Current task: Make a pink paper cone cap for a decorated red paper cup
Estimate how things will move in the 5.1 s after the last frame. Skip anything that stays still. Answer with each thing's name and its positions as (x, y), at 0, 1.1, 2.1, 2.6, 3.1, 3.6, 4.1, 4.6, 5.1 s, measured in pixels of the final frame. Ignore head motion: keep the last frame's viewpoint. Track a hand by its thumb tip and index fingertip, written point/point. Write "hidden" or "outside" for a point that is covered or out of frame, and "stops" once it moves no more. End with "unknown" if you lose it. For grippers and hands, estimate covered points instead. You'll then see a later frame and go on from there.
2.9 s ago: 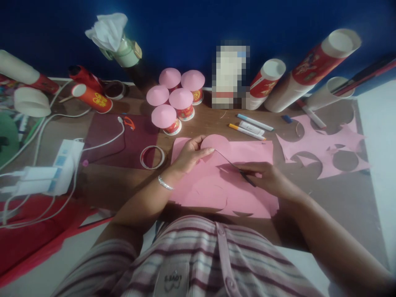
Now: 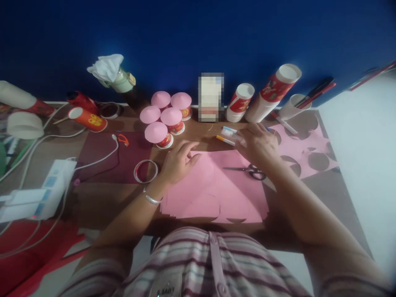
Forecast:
white glue stick: (233, 134) (219, 155) (212, 165) (212, 167) (212, 163) (210, 167) (225, 159) (208, 165) (203, 166)
small translucent glue cap: (224, 130) (202, 154) (204, 147) stops
left hand: (200, 156)/(200, 145) (198, 155)/(201, 149) (210, 168)/(210, 163) (210, 170)/(211, 165) (211, 168)/(209, 164) (210, 170)/(208, 166) (203, 174)/(203, 160) (194, 177)/(196, 177) (195, 176)/(193, 178)
right hand: (238, 138)/(237, 137) (226, 155)/(221, 154) (221, 161)/(217, 167) (223, 156)/(223, 175) (221, 161)/(216, 163) (220, 159)/(223, 176) (223, 161)/(224, 156) (203, 169)/(202, 164) (199, 169)/(201, 167)

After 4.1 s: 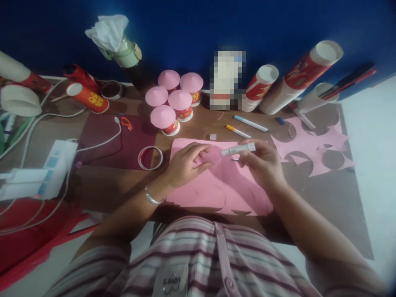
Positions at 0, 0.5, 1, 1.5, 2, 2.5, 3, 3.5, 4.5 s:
white glue stick: (238, 149) (218, 155) (212, 156) (216, 153) (229, 149) (213, 157) (222, 152) (216, 156) (215, 155)
left hand: (213, 164)/(213, 149) (200, 167)/(203, 167) stops
right hand: (237, 152)/(237, 147) (212, 159)/(211, 154) (208, 159)/(209, 157) (212, 155)/(213, 155) (222, 151)/(222, 150) (208, 159)/(210, 158) (220, 154)/(221, 154) (212, 159)/(212, 158) (211, 156)/(211, 156)

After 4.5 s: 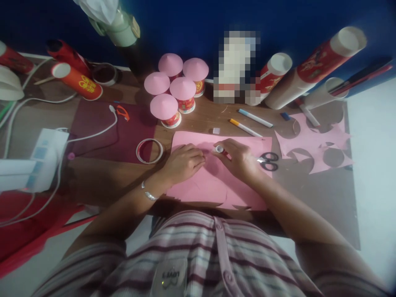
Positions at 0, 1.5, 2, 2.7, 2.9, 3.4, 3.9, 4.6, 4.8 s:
white glue stick: (218, 149) (227, 148) (223, 147) (223, 144) (224, 144) (241, 129) (235, 133) stops
small translucent glue cap: (216, 130) (216, 130) (216, 130) (216, 130) (216, 130) (216, 130) (220, 131) (225, 128) (227, 129)
left hand: (205, 161)/(203, 162) (230, 152)/(233, 144) (227, 152)/(222, 146) (228, 149)/(222, 144) (228, 148)/(223, 143) (214, 137)/(216, 123) (220, 134)/(221, 132) (209, 136)/(217, 119) (205, 154)/(209, 142)
right hand: (215, 151)/(215, 151) (240, 142)/(233, 150) (237, 146)/(230, 145) (236, 148)/(233, 145) (235, 149)/(234, 144) (251, 132)/(251, 131) (245, 137)/(243, 134) (246, 135)/(244, 133) (249, 135)/(245, 132)

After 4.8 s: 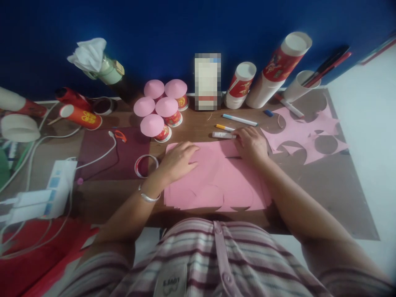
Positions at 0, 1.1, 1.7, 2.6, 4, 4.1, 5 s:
pink paper circle: hidden (202, 158) (202, 159) (196, 161) (203, 151) (203, 151) (208, 157)
left hand: (197, 162)/(199, 150) (194, 169)/(198, 151) (198, 169)/(193, 155) (185, 157)/(188, 157) (201, 140)/(197, 144) (201, 140)/(197, 144) (208, 148)/(203, 151)
right hand: (236, 137)/(231, 135) (212, 169)/(206, 153) (214, 168)/(206, 152) (214, 171)/(208, 163) (212, 144)/(215, 149) (213, 144)/(216, 149) (212, 148)/(218, 152)

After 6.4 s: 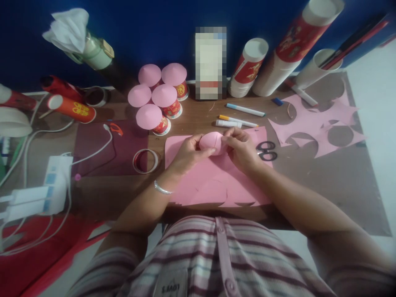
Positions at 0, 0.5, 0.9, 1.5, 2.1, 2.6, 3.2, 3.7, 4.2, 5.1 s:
pink paper circle: (212, 143) (209, 147) (210, 150) (212, 155) (209, 143) (209, 143) (208, 142) (207, 143) (208, 144) (208, 147)
left hand: (218, 150)/(216, 140) (211, 143)/(211, 141) (211, 143)/(203, 152) (215, 144)/(207, 154) (205, 140)/(205, 139) (210, 144)/(212, 138) (212, 146)/(202, 134) (211, 146)/(202, 134) (213, 148)/(204, 135) (212, 149)/(204, 137)
right hand: (220, 138)/(228, 140) (216, 140)/(222, 141) (213, 144)/(218, 145) (213, 144)/(217, 139) (218, 139)/(218, 128) (218, 139)/(219, 126) (216, 143)/(221, 124) (215, 145)/(214, 135) (213, 147)/(214, 146) (216, 141)/(219, 151)

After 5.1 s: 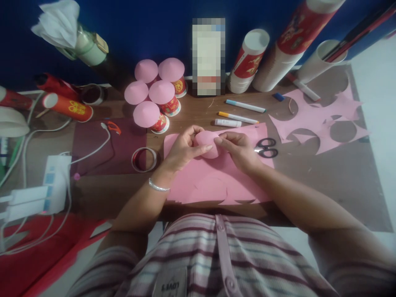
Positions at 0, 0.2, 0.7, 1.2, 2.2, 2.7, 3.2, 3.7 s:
pink paper circle: (207, 144) (208, 145) (207, 145) (208, 145) (207, 145) (207, 145) (210, 136) (209, 135)
left hand: (211, 147)/(203, 134) (207, 139)/(204, 134) (212, 146)/(207, 130) (211, 144)/(206, 129) (205, 138)/(205, 128) (204, 133)/(202, 128) (203, 135)/(201, 137) (200, 133)/(200, 134)
right hand: (215, 138)/(218, 149) (215, 137)/(219, 147) (211, 140)/(217, 150) (211, 140)/(217, 151) (212, 143)/(215, 148) (213, 141)/(216, 148) (225, 126)/(223, 142) (220, 132)/(222, 144)

